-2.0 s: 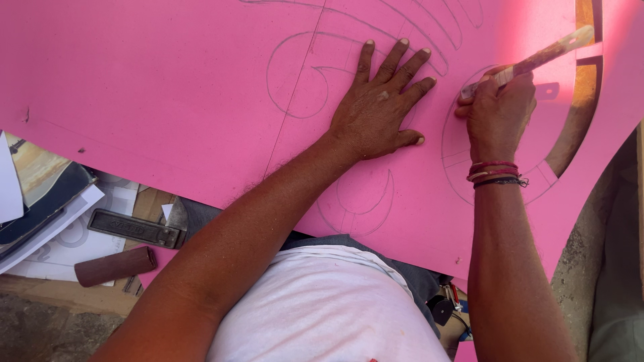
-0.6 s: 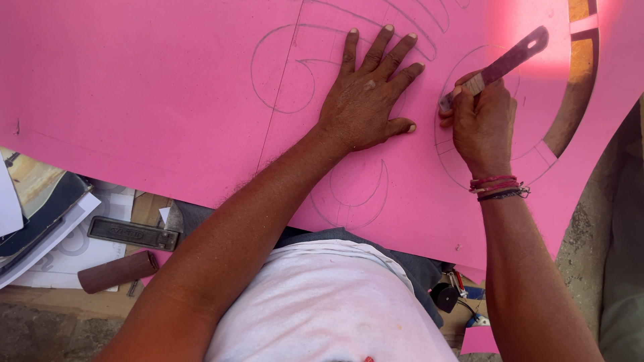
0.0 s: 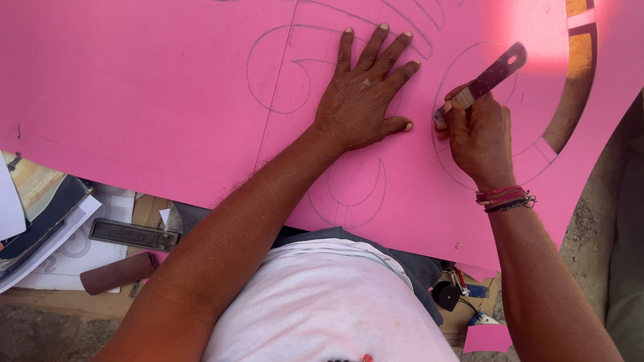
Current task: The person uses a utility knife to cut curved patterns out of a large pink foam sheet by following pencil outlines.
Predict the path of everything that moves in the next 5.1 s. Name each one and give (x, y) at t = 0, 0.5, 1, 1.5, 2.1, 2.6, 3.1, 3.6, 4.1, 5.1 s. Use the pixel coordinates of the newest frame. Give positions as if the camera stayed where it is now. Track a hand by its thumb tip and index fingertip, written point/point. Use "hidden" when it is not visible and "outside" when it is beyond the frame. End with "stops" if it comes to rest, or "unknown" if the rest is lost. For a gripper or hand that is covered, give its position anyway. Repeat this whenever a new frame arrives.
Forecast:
metal craft knife: (481, 85) (473, 106) (465, 118) (528, 63) (523, 48) (523, 37) (498, 49) (474, 85) (458, 118) (517, 141)
right hand: (453, 99)/(449, 102) (445, 120)/(445, 124) (447, 136)/(441, 140) (484, 70)/(483, 72) (485, 55)/(486, 55) (482, 50)/(488, 51) (463, 66)/(460, 67) (449, 103)/(444, 110) (441, 137)/(439, 144) (487, 131)/(484, 131)

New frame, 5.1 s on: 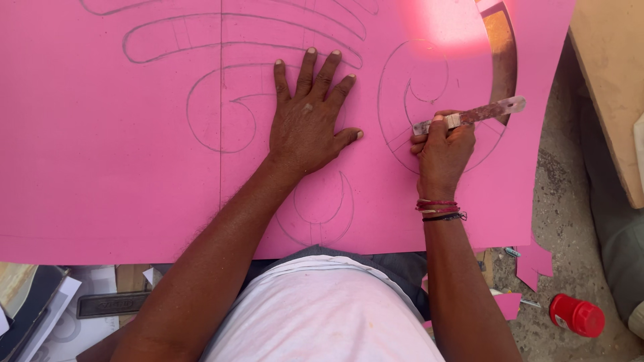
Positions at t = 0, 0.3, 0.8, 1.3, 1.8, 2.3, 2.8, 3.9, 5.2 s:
metal craft knife: (470, 117) (465, 103) (461, 105) (446, 116) (440, 121) (468, 111) (470, 104) (447, 143) (522, 185)
pink spiral foam piece: (395, 80) (395, 80) (395, 80) (395, 80) (395, 80) (395, 80) (395, 80) (395, 80) (389, 59)
left hand: (363, 138)/(348, 77) (365, 146)/(353, 80) (366, 141)/(359, 71) (365, 141)/(357, 70) (367, 142)/(359, 72) (367, 142)/(360, 74) (369, 141)/(361, 71) (369, 133)/(366, 66) (385, 34)/(387, 21)
right hand: (440, 113)/(438, 114) (435, 106)/(433, 105) (431, 109)/(428, 107) (414, 117)/(411, 118) (408, 124)/(403, 125) (438, 108)/(435, 111) (435, 104)/(431, 106) (423, 133)/(415, 128) (497, 156)/(482, 143)

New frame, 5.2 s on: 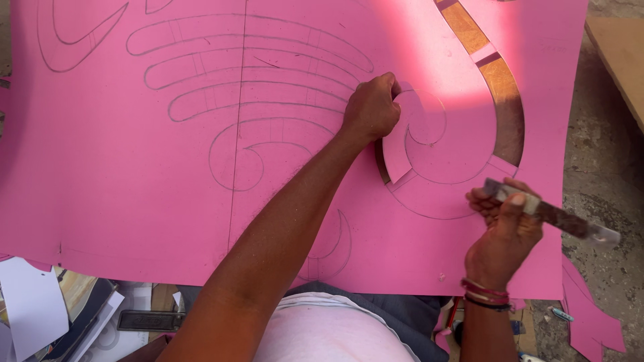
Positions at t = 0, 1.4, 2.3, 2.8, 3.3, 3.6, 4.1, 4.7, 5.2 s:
metal craft knife: (550, 213) (522, 69) (555, 88) (548, 121) (561, 124) (552, 146) (454, 135) (435, 124) (420, 116)
pink spiral foam piece: (399, 123) (402, 120) (394, 139) (387, 140) (395, 125) (402, 125) (377, 141) stops
left hand: (396, 104)/(395, 94) (424, 95)/(416, 88) (434, 110)/(458, 91) (440, 113)/(450, 109) (451, 110)/(459, 95) (411, 114)/(413, 94) (366, 138)/(359, 105) (360, 160)/(357, 119) (358, 184)/(350, 141)
right hand: (516, 189)/(500, 179) (494, 63)/(476, 61) (534, 74)/(515, 68) (530, 101)/(505, 102) (542, 106)/(520, 100) (525, 129)/(508, 121) (421, 138)/(420, 134) (406, 130)/(408, 131) (396, 129)/(395, 130)

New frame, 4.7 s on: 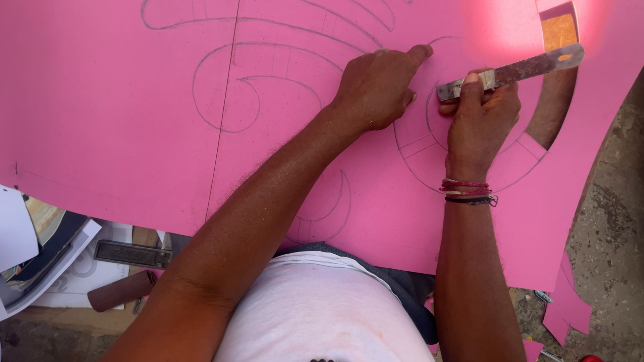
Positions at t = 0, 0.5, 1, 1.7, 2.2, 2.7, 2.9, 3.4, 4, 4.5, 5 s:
metal craft knife: (510, 73) (495, 60) (490, 55) (462, 67) (453, 86) (473, 101) (485, 102) (477, 39) (442, 33) (434, 39) (433, 52)
pink spiral foam piece: (423, 80) (423, 80) (423, 80) (423, 80) (423, 80) (406, 101) (408, 87) (393, 63) stops
left hand: (409, 96)/(420, 47) (397, 123)/(403, 72) (397, 116)/(399, 78) (398, 115)/(399, 74) (394, 119)/(401, 69) (412, 143)/(391, 87) (414, 95)/(404, 46) (403, 75)/(414, 23) (403, 67)/(413, 28) (406, 66)/(411, 27) (399, 63)/(413, 15)
right hand: (474, 73)/(474, 75) (461, 70)/(459, 71) (457, 66)/(456, 69) (439, 84)/(437, 90) (434, 107)/(433, 114) (441, 113)/(436, 111) (450, 110)/(446, 109) (441, 54)/(440, 58) (432, 44)/(428, 53) (425, 63)/(428, 73) (431, 74)/(431, 75)

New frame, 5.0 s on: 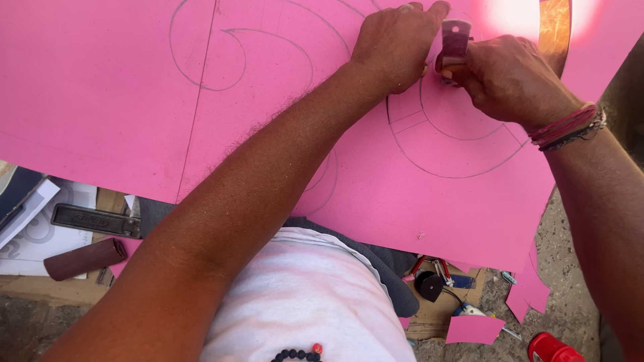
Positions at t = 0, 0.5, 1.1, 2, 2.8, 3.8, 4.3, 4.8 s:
metal craft knife: (454, 48) (459, 66) (461, 103) (437, 190) (441, 193) (529, 12) outside outside
pink spiral foam piece: (433, 52) (433, 52) (433, 52) (431, 101) outside (163, 77) stops
left hand: (412, 57)/(433, 7) (415, 63)/(434, 2) (419, 65)/(438, 1) (443, 64)/(446, 51) outside (384, 56)/outside (372, 63)/outside (375, 64)/outside
right hand: (449, 72)/(448, 72) (457, 80)/(447, 76) (471, 92)/(449, 90) (429, 161)/(434, 145) (437, 168)/(443, 153) (495, 29)/(491, 23) (471, 23)/(469, 18) (476, 27)/(481, 21)

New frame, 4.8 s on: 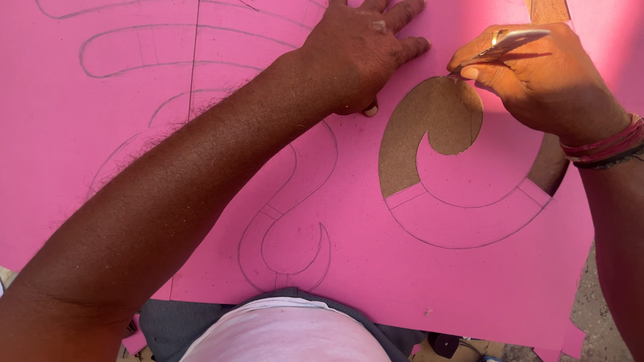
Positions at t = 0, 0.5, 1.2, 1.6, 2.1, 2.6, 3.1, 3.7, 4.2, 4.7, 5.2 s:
metal craft knife: (498, 49) (484, 74) (496, 65) (542, 52) (556, 49) (571, 21) (526, 48) (499, 53) (504, 63) (518, 57) (557, 208)
left hand: (366, 118)/(423, 42) (362, 116)/(419, 41) (369, 124)/(422, 53) (364, 123)/(422, 52) (443, 98)/(440, 51) outside (461, 21)/(428, 17) (446, 15)/(431, 32) (442, 20)/(427, 40) (434, 38)/(419, 49) (424, 223)/(445, 144)
right hand: (462, 81)/(466, 75) (455, 79)/(454, 75) (476, 81)/(474, 87) (489, 74)/(480, 72) (503, 65)/(497, 60) (509, 45)/(499, 41) (473, 67)/(467, 60) (462, 64)/(457, 57) (461, 69)/(468, 64) (486, 87)/(488, 89) (504, 195)/(512, 195)

